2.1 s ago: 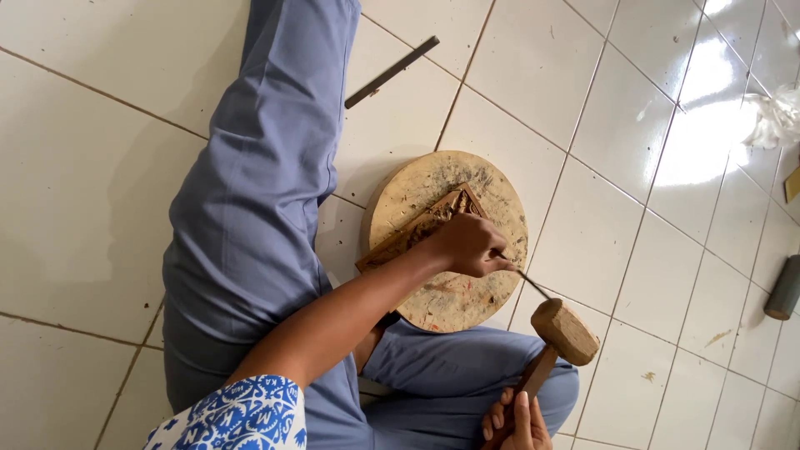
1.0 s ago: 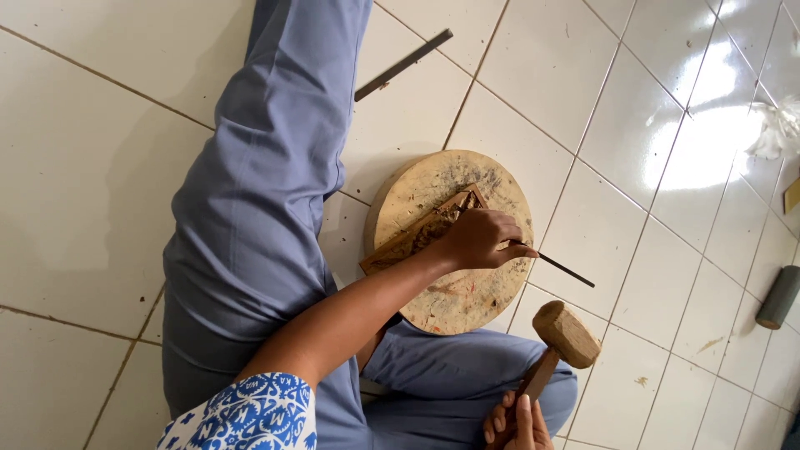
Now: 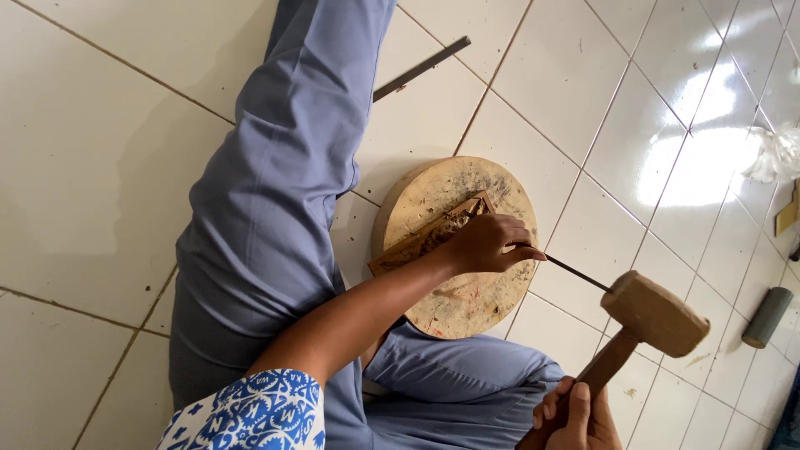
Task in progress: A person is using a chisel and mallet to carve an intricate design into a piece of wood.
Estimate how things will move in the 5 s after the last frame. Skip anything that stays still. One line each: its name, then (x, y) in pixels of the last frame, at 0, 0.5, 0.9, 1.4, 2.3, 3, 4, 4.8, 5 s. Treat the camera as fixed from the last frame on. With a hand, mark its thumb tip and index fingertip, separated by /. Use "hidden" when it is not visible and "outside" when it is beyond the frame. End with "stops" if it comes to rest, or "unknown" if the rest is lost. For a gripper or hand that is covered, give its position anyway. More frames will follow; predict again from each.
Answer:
wooden mallet: (641, 325) (635, 318) (631, 315) (625, 307) (620, 324) (594, 359) (601, 331) (638, 299) (639, 300)
thin metal chisel: (545, 256) (543, 250) (541, 247) (538, 241) (535, 262) (529, 260) (542, 241) stops
left hand: (543, 258)/(520, 254) (539, 253)/(531, 245) (536, 250)/(530, 243) (532, 244)/(532, 232) (526, 258)/(529, 259) (523, 258)/(514, 258) (534, 245)/(535, 237) (534, 247)/(534, 236) (525, 243)/(535, 238)
right hand: (584, 385)/(565, 390) (591, 381)/(571, 391) (595, 375)/(574, 384) (595, 366)/(572, 375) (591, 382)/(580, 366) (566, 411)/(551, 414) (574, 385)/(559, 390) (600, 356)/(581, 367) (602, 359)/(581, 370)

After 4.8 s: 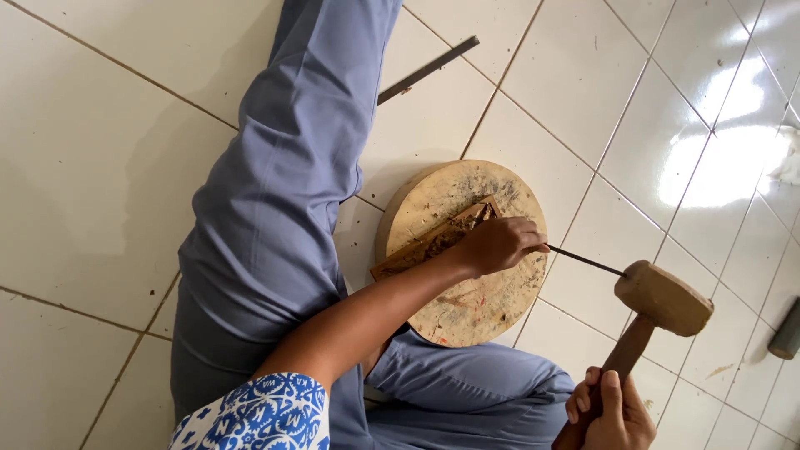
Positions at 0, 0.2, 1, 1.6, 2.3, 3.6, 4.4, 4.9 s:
wooden mallet: (652, 312) (654, 314) (642, 309) (642, 309) (634, 338) (606, 361) (634, 338) (638, 337)
thin metal chisel: (551, 247) (551, 248) (550, 243) (548, 244) (546, 270) stops
left hand: (543, 254)/(544, 243) (534, 250)/(545, 245) (534, 244)/(544, 242) (535, 246)/(542, 242) (539, 266)/(534, 263) (538, 264)/(528, 260) (541, 265)/(538, 259) (539, 265)/(536, 260)
right hand: (611, 372)/(590, 382) (613, 375)/(590, 386) (609, 369)/(587, 381) (610, 368)/(591, 381) (604, 394)/(590, 393) (578, 416)/(564, 419) (594, 397)/(577, 403) (596, 395)/(578, 409)

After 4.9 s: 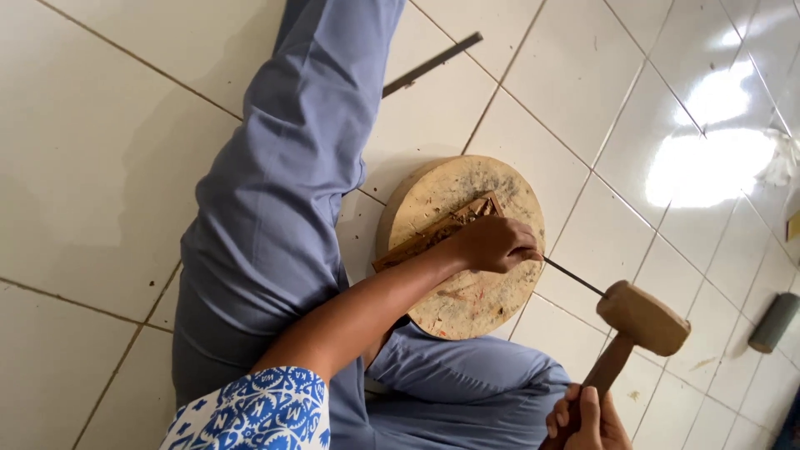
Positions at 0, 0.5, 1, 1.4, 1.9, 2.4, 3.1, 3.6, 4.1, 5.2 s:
wooden mallet: (632, 330) (629, 355) (633, 342) (632, 331) (628, 342) (632, 335) (612, 326) (618, 359) (612, 360) (627, 322)
thin metal chisel: (545, 259) (541, 269) (543, 258) (545, 259) (539, 262) (543, 258) (534, 257) (535, 279) (544, 260) (545, 257)
left hand: (538, 260)/(534, 255) (531, 265)/(524, 265) (538, 260)/(534, 254) (537, 260)/(534, 254) (534, 262)/(530, 258) (537, 259)/(534, 254) (529, 255)/(517, 255) (526, 277)/(511, 274) (541, 262)/(534, 256) (539, 260)/(533, 254)
right hand: (592, 386)/(575, 400) (591, 409)/(577, 424) (594, 400)/(578, 408) (593, 384)/(573, 394) (593, 394)/(575, 398) (594, 390)/(576, 400) (580, 382)/(561, 392) (584, 410)/(571, 417) (579, 412)/(564, 418) (593, 377)/(572, 389)

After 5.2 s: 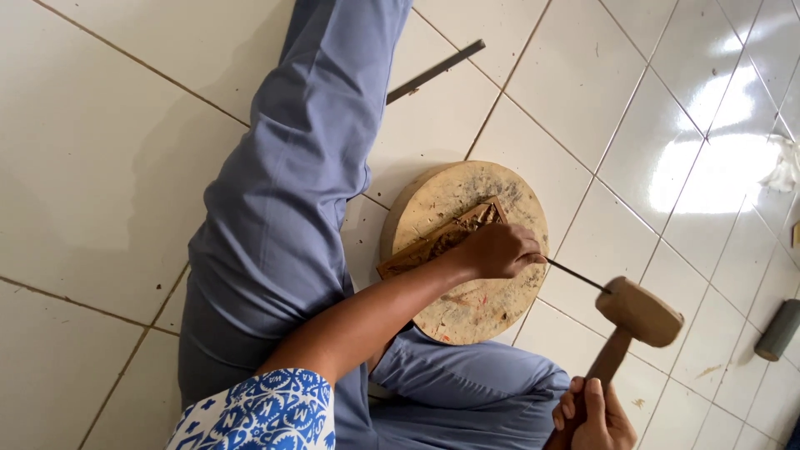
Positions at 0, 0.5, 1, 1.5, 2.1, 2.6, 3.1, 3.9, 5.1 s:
wooden mallet: (630, 325) (617, 318) (644, 335) (638, 341) (634, 330) (637, 346) (627, 355) (630, 359) (561, 396)
thin metal chisel: (548, 260) (541, 261) (547, 260) (548, 260) (545, 252) (544, 271) (542, 265) (538, 277) (519, 315)
left hand: (541, 262)/(536, 257) (537, 263)/(532, 260) (542, 262)/(537, 256) (543, 261)/(541, 257) (535, 254)/(539, 252) (537, 271)/(527, 268) (541, 269)/(530, 264) (532, 275)/(515, 275) (516, 314)/(489, 290)
right hand: (596, 379)/(575, 391) (584, 376)/(565, 387) (605, 392)/(588, 404) (597, 399)/(583, 418) (595, 387)/(573, 398) (599, 400)/(584, 413) (593, 410)/(576, 419) (587, 413)/(571, 421) (508, 442)/(494, 442)

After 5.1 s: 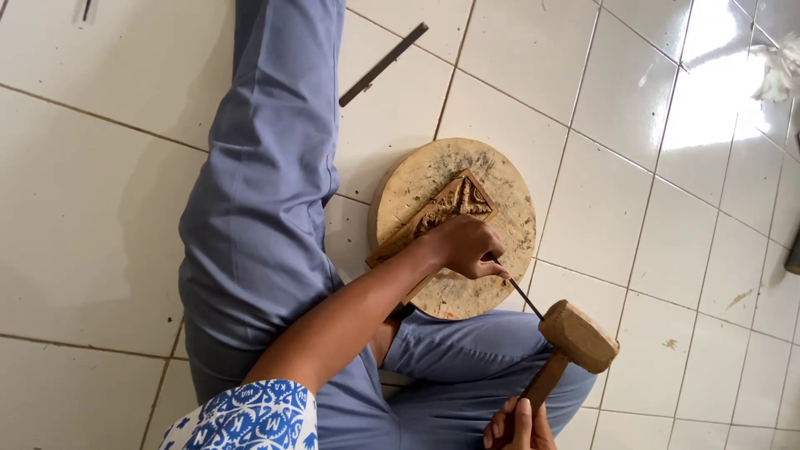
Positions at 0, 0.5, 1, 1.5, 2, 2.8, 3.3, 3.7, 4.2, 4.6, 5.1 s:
wooden mallet: (569, 349) (570, 358) (572, 353) (564, 352) (571, 353) (588, 365) (569, 353) (585, 351) (579, 357) stops
right hand: (526, 403)/(513, 405) (529, 413)/(517, 417) (532, 409)/(516, 417) (530, 409)/(515, 416) (538, 410)/(519, 412) (537, 414)/(524, 418) (527, 406)/(511, 411) (538, 402)/(519, 407) (538, 407)/(519, 412) stops

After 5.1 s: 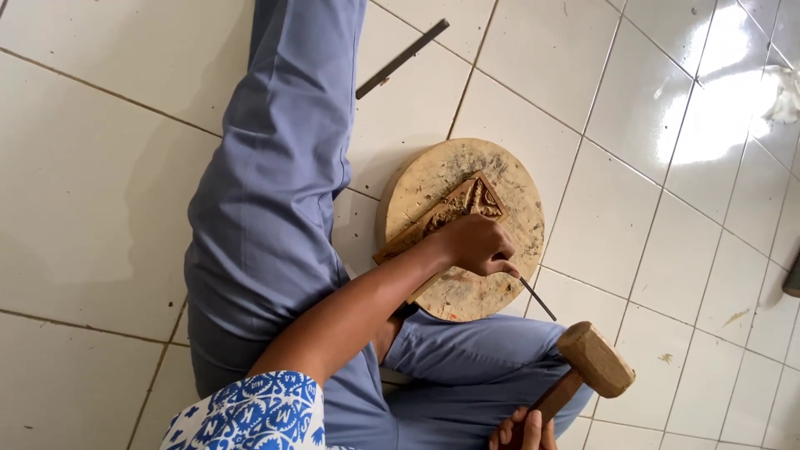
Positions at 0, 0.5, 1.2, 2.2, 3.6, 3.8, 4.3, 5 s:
wooden mallet: (584, 370) (572, 358) (568, 353) (577, 354) (586, 357) (591, 360) (585, 351) (585, 354)
right hand: (538, 415)/(523, 418) (534, 410)/(517, 412) (536, 408)/(520, 413) (541, 407)/(524, 415) (551, 412)/(533, 416) (554, 413)/(536, 415) (549, 407)/(532, 413) (548, 408)/(532, 411)

